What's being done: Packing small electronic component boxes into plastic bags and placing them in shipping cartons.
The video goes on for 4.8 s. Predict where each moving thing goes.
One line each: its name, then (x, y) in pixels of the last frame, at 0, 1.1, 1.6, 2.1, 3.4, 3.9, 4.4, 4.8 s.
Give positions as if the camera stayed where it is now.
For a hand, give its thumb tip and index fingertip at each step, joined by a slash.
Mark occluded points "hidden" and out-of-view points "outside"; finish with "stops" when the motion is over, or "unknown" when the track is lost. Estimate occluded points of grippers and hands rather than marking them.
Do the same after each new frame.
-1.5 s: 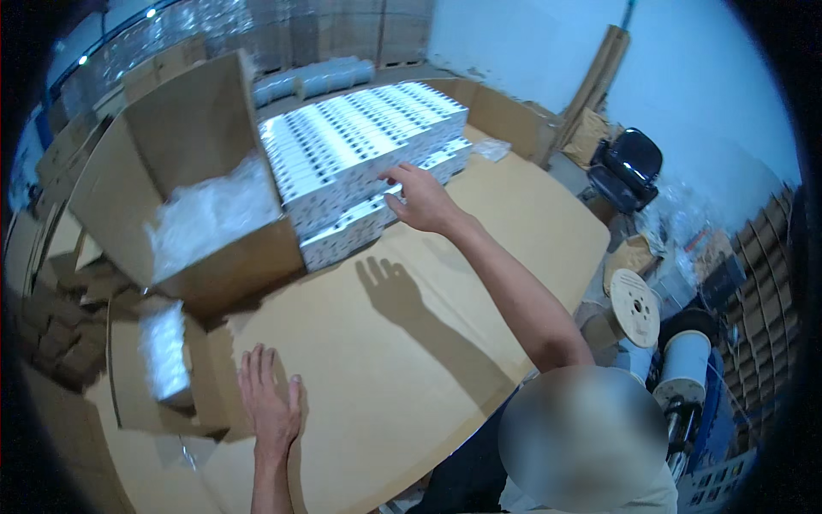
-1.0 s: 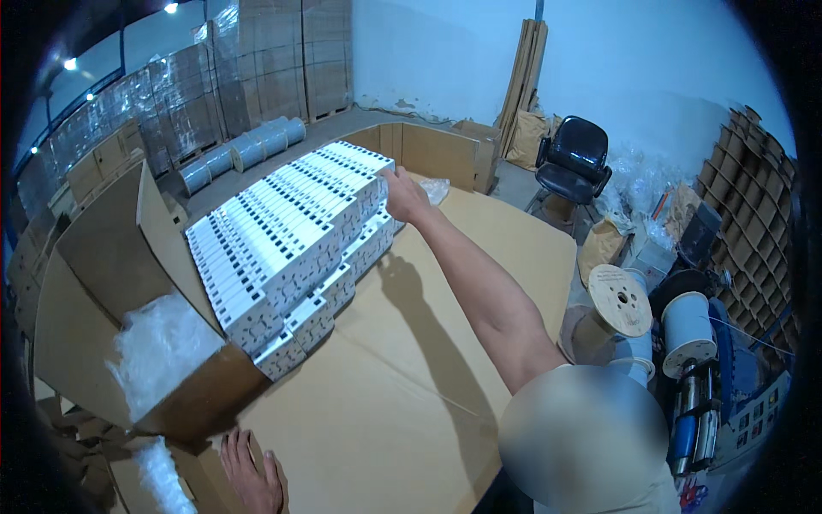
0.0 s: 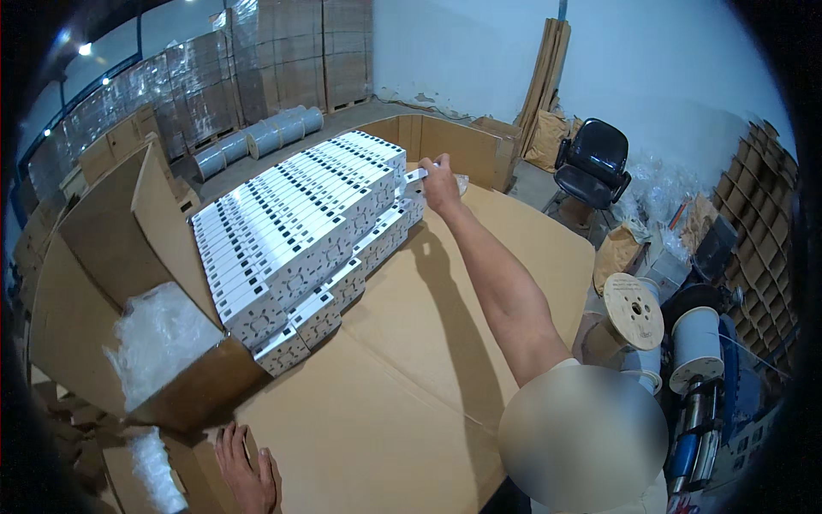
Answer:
small white component box with logo: (414, 182) (260, 456) (242, 442) (255, 447) (242, 465) stops
clear plastic bag: hidden hidden hidden hidden hidden (197, 313) (157, 267) (122, 282)
left hand: (261, 452)/(243, 430) (237, 457)/(241, 452) (246, 454)/(234, 442) (257, 460)/(242, 443) (142, 334)/(145, 331) (205, 313)/(197, 299) (148, 271)/(143, 266) (109, 293)/(110, 288)
right hand: (425, 177)/(419, 168) (284, 449)/(270, 431) (280, 444)/(271, 428) (289, 441)/(277, 418) (315, 426)/(297, 407) (308, 430)/(294, 411) (309, 424)/(295, 410) (303, 420)/(293, 407)

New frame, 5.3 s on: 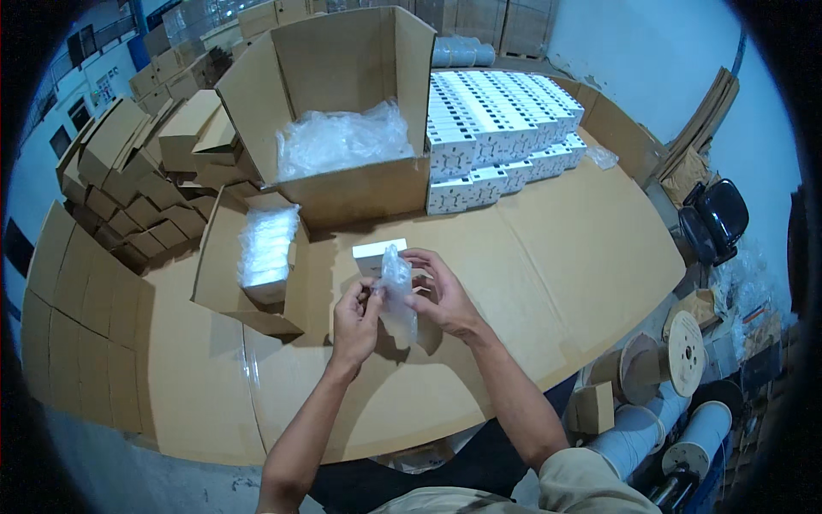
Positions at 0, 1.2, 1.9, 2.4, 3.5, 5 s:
clear plastic bag: (397, 293) (386, 322) (387, 313) (386, 313) (401, 287) (393, 308)
left hand: (380, 290)/(383, 287) (357, 292)/(362, 291) (344, 286)/(349, 291) (340, 281)/(343, 289) (366, 320)/(362, 302) (365, 294)/(365, 292)
right hand: (407, 293)/(410, 254) (401, 294)/(404, 287) (418, 279)/(420, 272) (403, 280)/(408, 275) (416, 283)/(418, 256) (421, 269)/(419, 272)

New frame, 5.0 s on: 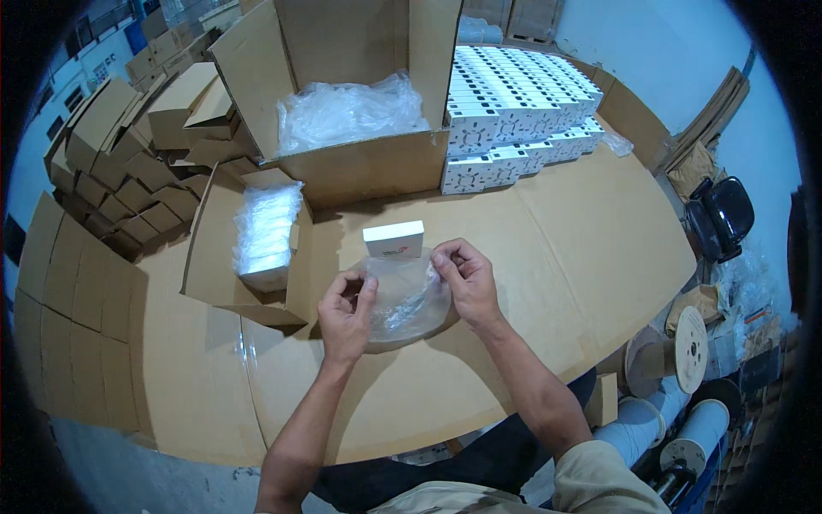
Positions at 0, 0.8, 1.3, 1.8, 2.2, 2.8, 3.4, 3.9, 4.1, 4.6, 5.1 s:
clear plastic bag: (405, 297) (399, 294) (387, 287) (394, 302) (396, 300) (406, 280) (394, 293) (408, 306) stops
left hand: (373, 281)/(373, 279) (360, 273)/(360, 271) (333, 268)/(341, 267) (359, 273)/(367, 272) (354, 270)/(369, 272) (394, 309)/(384, 280) (391, 293)/(382, 279) (405, 313)/(396, 292) stops
right hand: (436, 254)/(433, 257) (436, 260)/(434, 263) (425, 258)/(426, 258) (420, 268)/(417, 273) (417, 266)/(412, 274) (438, 256)/(433, 265) (412, 277)/(418, 276) (426, 278)/(426, 258) (427, 276)/(426, 265) (427, 272)/(427, 261) (431, 273)/(433, 261)

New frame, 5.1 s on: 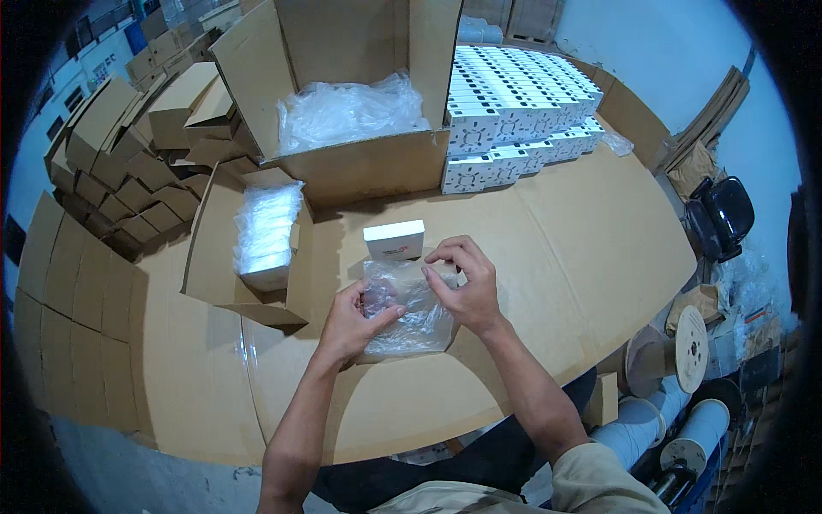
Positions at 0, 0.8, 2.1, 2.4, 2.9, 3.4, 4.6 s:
small white component box with logo: (394, 239) (394, 239) (394, 239) (395, 239) (411, 202) (397, 241) (390, 283)
clear plastic bag: (407, 308) (399, 301) (397, 297) (395, 294) (393, 296) (394, 296) (390, 291)
left hand: (406, 311)/(394, 294) (391, 300)/(381, 283) (404, 316)/(387, 286) (401, 313)/(384, 283) (401, 313)/(384, 285) (400, 313)/(381, 284) (373, 274)/(371, 271)
right hand: (431, 272)/(433, 260) (428, 285)/(426, 271) (437, 226)/(428, 212) (426, 245)/(413, 224) (444, 217)/(453, 206) (431, 231)/(439, 223) (405, 263)/(398, 255)

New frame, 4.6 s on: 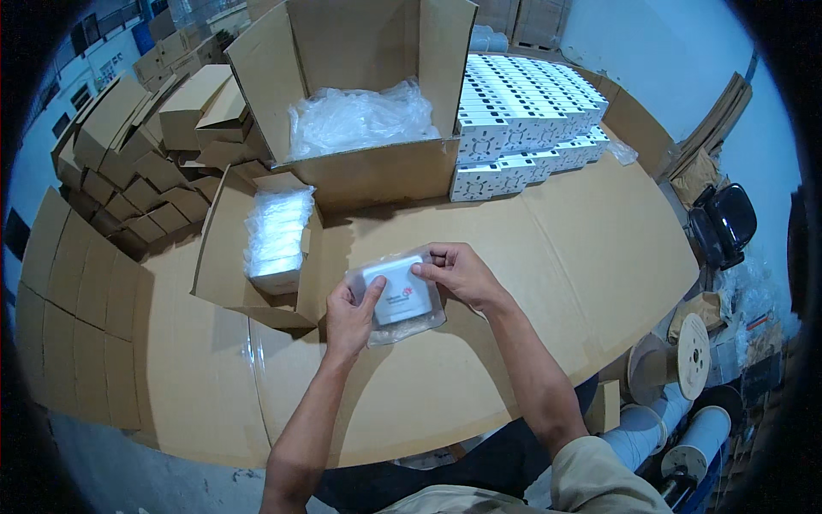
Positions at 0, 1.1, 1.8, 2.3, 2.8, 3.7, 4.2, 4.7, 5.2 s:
small white component box with logo: (398, 289) (394, 285) (399, 287) (400, 282) (398, 280) (406, 278) (398, 278) (401, 278) (330, 238)
clear plastic bag: (398, 297) (394, 283) (399, 285) (399, 278) (397, 276) (406, 277) (398, 278) (400, 278) (326, 237)
left hand: (381, 279)/(379, 276) (358, 260)/(367, 241) (382, 276)/(386, 268) (378, 267)/(374, 268) (376, 265)/(365, 264) (393, 287)/(399, 268) (391, 282)/(383, 263) (396, 296)/(376, 274) (393, 375)/(364, 334)
right hand: (413, 270)/(406, 262) (420, 257)/(405, 252) (418, 275)/(407, 265) (416, 266)/(420, 265) (424, 282)/(411, 266) (415, 281)/(409, 264) (417, 280)/(409, 256) (421, 272)/(418, 256) (371, 249)/(368, 231)

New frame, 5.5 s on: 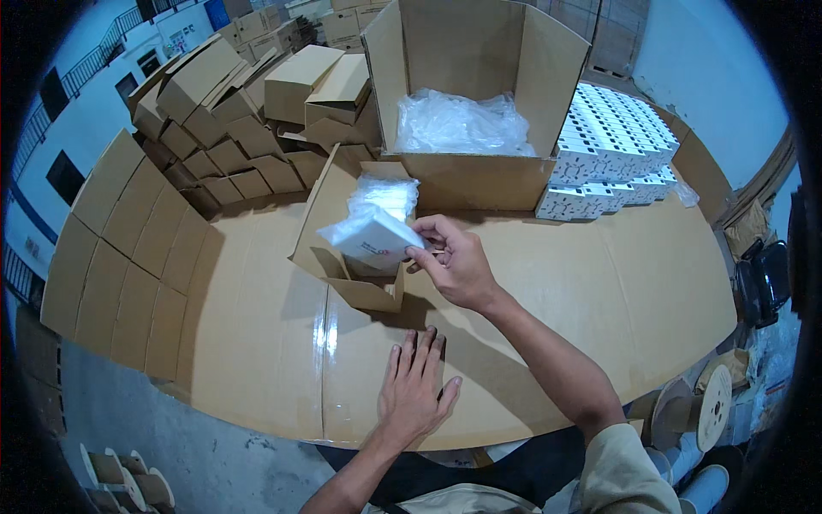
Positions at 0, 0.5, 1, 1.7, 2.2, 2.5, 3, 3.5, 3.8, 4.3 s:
small white component box with logo: (376, 242) (365, 256) (364, 260) (371, 264) stops
clear plastic bag: (372, 240) (363, 256) (363, 260) (371, 263) stops
small white component box: hidden hidden hidden hidden (648, 156) (647, 154) (642, 175) (652, 192) (612, 229) (503, 261)
right hand: (413, 249)/(411, 231) (392, 260)/(389, 246) (386, 263)/(390, 262) (533, 275)/(531, 251) (637, 195)/(640, 178) (645, 170)/(647, 146) (653, 180)/(650, 163) (657, 203)/(663, 190) (620, 241)/(623, 224) (517, 272)/(518, 254)

